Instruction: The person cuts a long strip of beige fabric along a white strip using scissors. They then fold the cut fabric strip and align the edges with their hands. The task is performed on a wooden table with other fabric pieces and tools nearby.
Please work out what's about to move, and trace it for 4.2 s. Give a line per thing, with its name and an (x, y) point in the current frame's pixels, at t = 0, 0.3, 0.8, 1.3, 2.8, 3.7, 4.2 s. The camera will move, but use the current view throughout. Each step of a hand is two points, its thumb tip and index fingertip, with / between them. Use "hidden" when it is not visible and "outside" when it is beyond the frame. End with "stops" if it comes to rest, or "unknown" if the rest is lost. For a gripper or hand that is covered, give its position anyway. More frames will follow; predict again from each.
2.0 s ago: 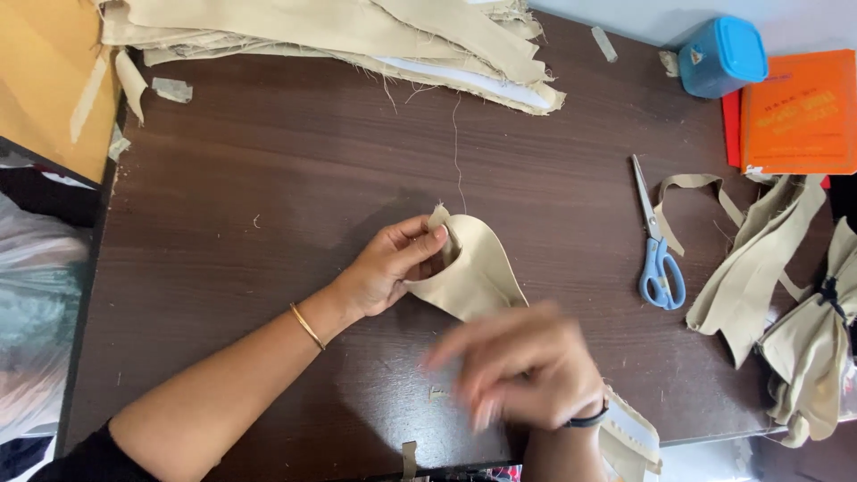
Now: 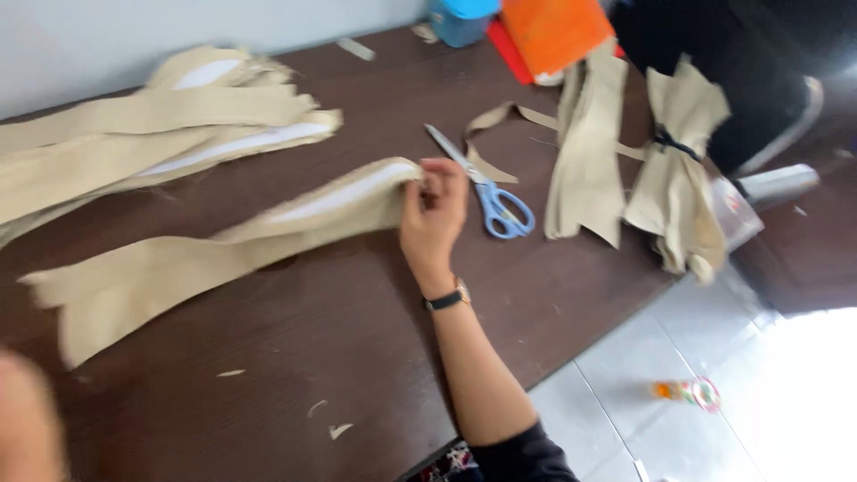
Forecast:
long beige fabric strip with white lining: (234, 252) (184, 279) (191, 267) (166, 284) (170, 357) (261, 347) (258, 350)
right hand: (420, 184)/(432, 168) (395, 198)/(428, 173) (376, 201)/(393, 190) (344, 216)/(346, 210) (352, 214)/(350, 221) (353, 212)/(356, 234) (358, 217)/(362, 223)

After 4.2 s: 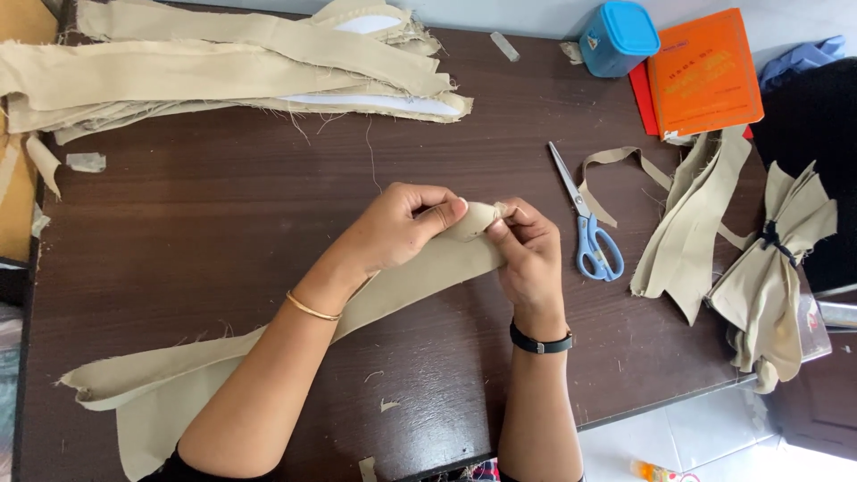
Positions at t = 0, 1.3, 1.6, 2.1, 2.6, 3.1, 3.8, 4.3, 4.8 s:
long beige fabric strip with white lining: (359, 308) (381, 318) (377, 319) (374, 317) (379, 316) (365, 313) (364, 319) (373, 319) (395, 251)
left hand: (466, 201)/(468, 227) (476, 191)/(482, 211) (471, 188)/(480, 211) (483, 194)/(480, 204) (476, 192)/(473, 198) (449, 176)/(455, 188) (472, 199)/(475, 197) (484, 208)/(474, 190) (413, 233)/(406, 224)
right hand: (491, 215)/(491, 222) (508, 203)/(500, 209) (486, 214)/(487, 210) (522, 211)/(518, 212) (500, 218)/(501, 222) (613, 212)/(595, 219) (476, 235)/(488, 226) (476, 227)/(487, 216) (536, 199)/(556, 188)

